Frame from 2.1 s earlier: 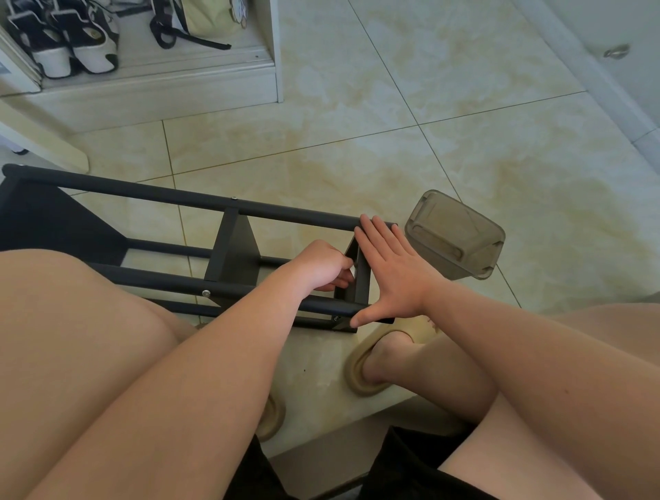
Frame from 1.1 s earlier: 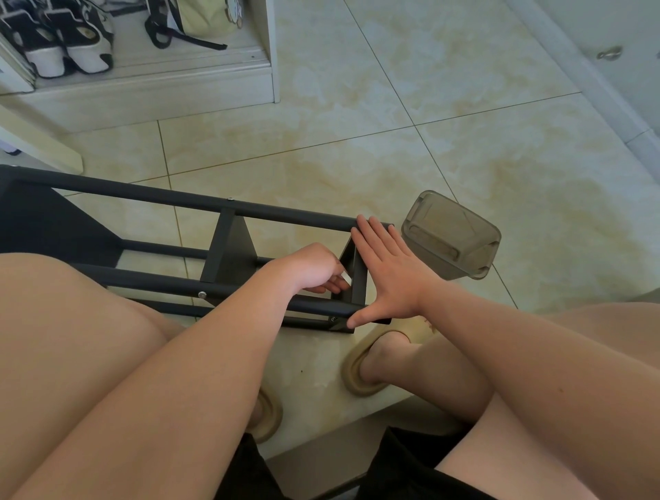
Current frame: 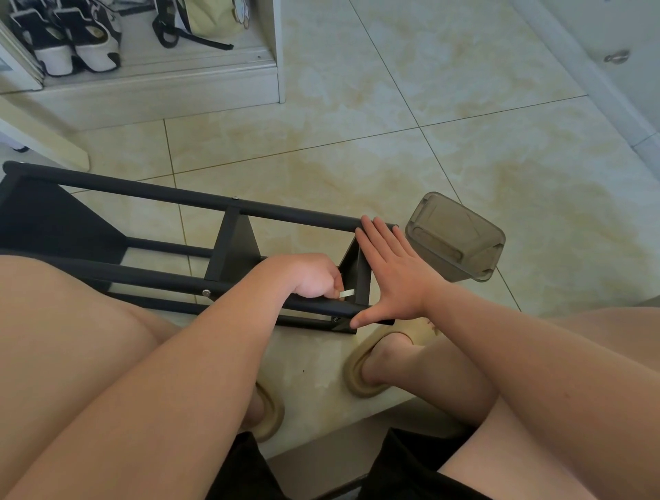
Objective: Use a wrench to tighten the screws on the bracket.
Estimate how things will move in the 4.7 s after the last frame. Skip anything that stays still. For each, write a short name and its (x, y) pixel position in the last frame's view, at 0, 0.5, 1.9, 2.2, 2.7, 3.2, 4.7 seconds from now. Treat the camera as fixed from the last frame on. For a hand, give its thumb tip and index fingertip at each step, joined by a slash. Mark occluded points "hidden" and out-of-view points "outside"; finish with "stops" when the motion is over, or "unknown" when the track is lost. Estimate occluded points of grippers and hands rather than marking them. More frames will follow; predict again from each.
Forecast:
small silver wrench: (345, 294) (346, 279) (351, 275) (351, 277) (348, 280) (347, 287) (350, 278)
left hand: (336, 290)/(341, 294) (347, 269)/(352, 273) (348, 264)/(349, 273) (346, 264)/(348, 271) (343, 270)/(347, 280) (338, 284)/(341, 292) (351, 264)/(346, 263)

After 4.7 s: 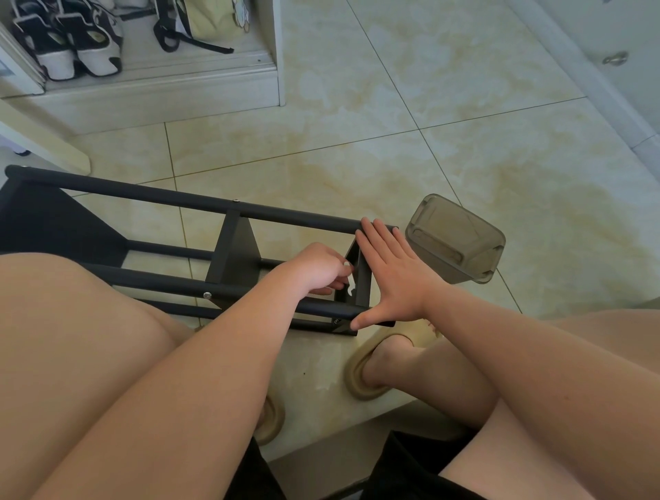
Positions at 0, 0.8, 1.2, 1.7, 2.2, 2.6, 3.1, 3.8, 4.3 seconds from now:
black metal shelf rack: (231, 258) (231, 257) (231, 257) (231, 257) (231, 258) (231, 258) (232, 258) (229, 246) (230, 197)
small silver wrench: (351, 280) (352, 277) (352, 277) (348, 282) (346, 289) (346, 294) (346, 294) (308, 200) (295, 143)
left hand: (351, 267)/(347, 265) (350, 266)/(351, 269) (349, 265)/(350, 274) (343, 271)/(348, 281) (337, 284)/(342, 294) (338, 290)/(342, 298) (333, 292)/(331, 302) (291, 198)/(291, 204) (279, 139)/(280, 144)
right hand: (343, 324)/(359, 226) (345, 324)/(359, 226) (345, 323)/(360, 226) (345, 324)/(360, 226) (344, 322)/(360, 226) (344, 323)/(360, 226) (345, 324)/(360, 226) (359, 255)/(364, 219) (347, 193)/(356, 155)

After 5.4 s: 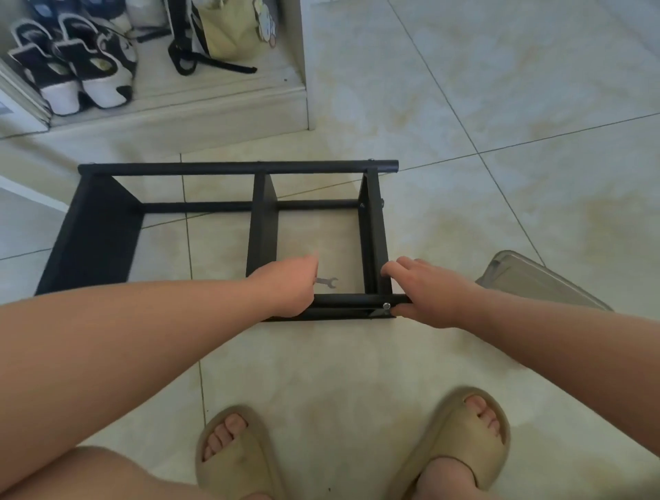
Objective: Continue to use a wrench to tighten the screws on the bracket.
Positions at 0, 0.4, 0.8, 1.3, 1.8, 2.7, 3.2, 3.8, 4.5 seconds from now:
black metal shelf rack: (258, 239) (255, 249) (262, 233) (274, 230) (275, 228) stops
small silver wrench: (324, 281) (352, 277) (347, 286) (363, 287) (370, 280) (369, 265) stops
left hand: (302, 278)/(306, 281) (337, 269)/(342, 270) (337, 275)/(342, 277) (355, 281)/(361, 280) (372, 270)/(368, 269) (370, 257)/(370, 260) (369, 259)/(368, 261) (367, 256)/(367, 259) (362, 261)/(367, 267)
right hand: (393, 307)/(390, 278) (423, 301)/(413, 248) (381, 310)/(374, 245) (378, 304)/(373, 237) (377, 304)/(375, 240) (371, 301)/(370, 238) stops

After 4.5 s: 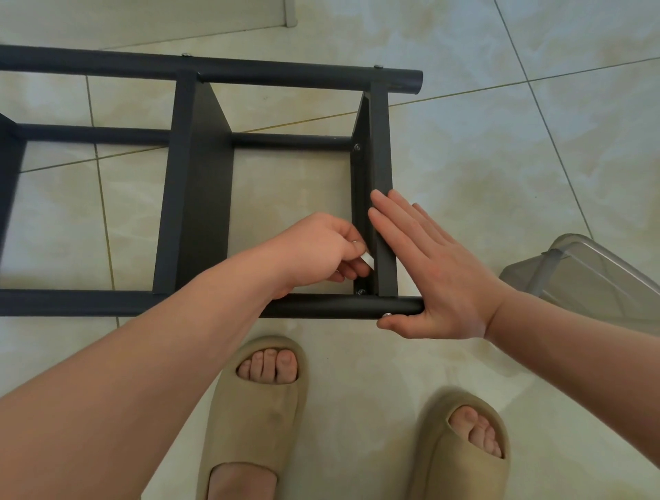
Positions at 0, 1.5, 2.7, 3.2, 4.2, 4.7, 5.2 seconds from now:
small silver wrench: (366, 258) (361, 271) (367, 253) (366, 254) (357, 271) (359, 281) (361, 266)
left hand: (360, 245)/(368, 257) (355, 262)/(365, 263) (364, 239)/(370, 246) (360, 244)/(365, 254) (342, 270)/(351, 279) (347, 288)/(353, 294) (349, 258)/(360, 259)

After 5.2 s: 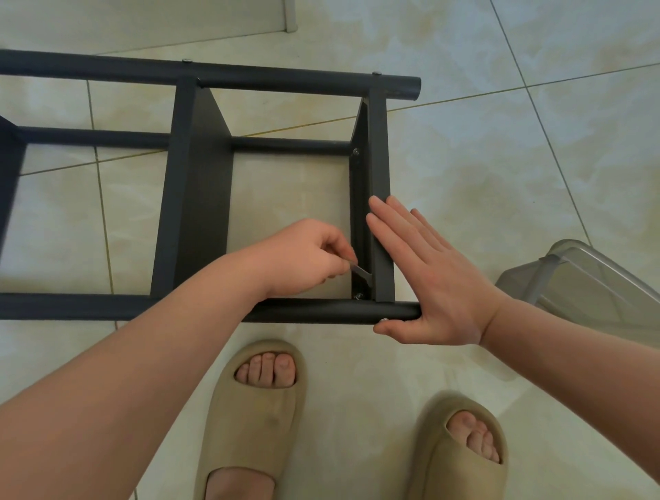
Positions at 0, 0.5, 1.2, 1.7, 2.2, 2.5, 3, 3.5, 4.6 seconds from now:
small silver wrench: (359, 271) (361, 266) (363, 255) (363, 258) (361, 267) (358, 272) (356, 284) (352, 273) (365, 245)
left hand: (348, 263)/(358, 265) (360, 246)/(362, 247) (362, 242)/(364, 246) (359, 248)/(362, 258) (352, 257)/(359, 267) (346, 267)/(353, 276) (343, 290)/(349, 297) (344, 274)/(353, 271) (364, 234)/(365, 236)

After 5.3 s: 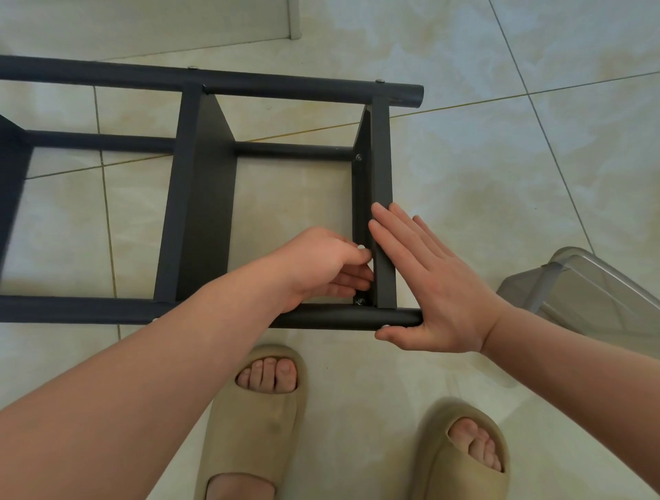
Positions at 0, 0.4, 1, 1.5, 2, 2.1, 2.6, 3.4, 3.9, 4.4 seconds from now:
black metal shelf rack: (195, 196) (194, 196) (195, 196) (195, 196) (193, 196) (193, 197) (171, 200) (182, 209) (5, 275) outside
small silver wrench: (368, 259) (368, 265) (363, 274) (360, 284) (359, 291) (360, 292) (316, 165) (282, 38) (259, 108) outside
left hand: (371, 251)/(375, 261) (366, 258)/(370, 266) (351, 267)/(360, 274) (347, 285)/(357, 291) (349, 299)/(356, 304) (351, 297)/(357, 302) (309, 182)/(303, 191) (279, 53)/(278, 61) (217, 131)/(227, 145) outside
right hand: (370, 321)/(375, 221) (369, 321)/(376, 220) (368, 321)/(375, 220) (369, 320)/(374, 221) (369, 322)/(374, 221) (370, 322)/(373, 222) (370, 235)/(374, 135) (350, 134)/(368, 78) (420, 301)/(451, 214) outside

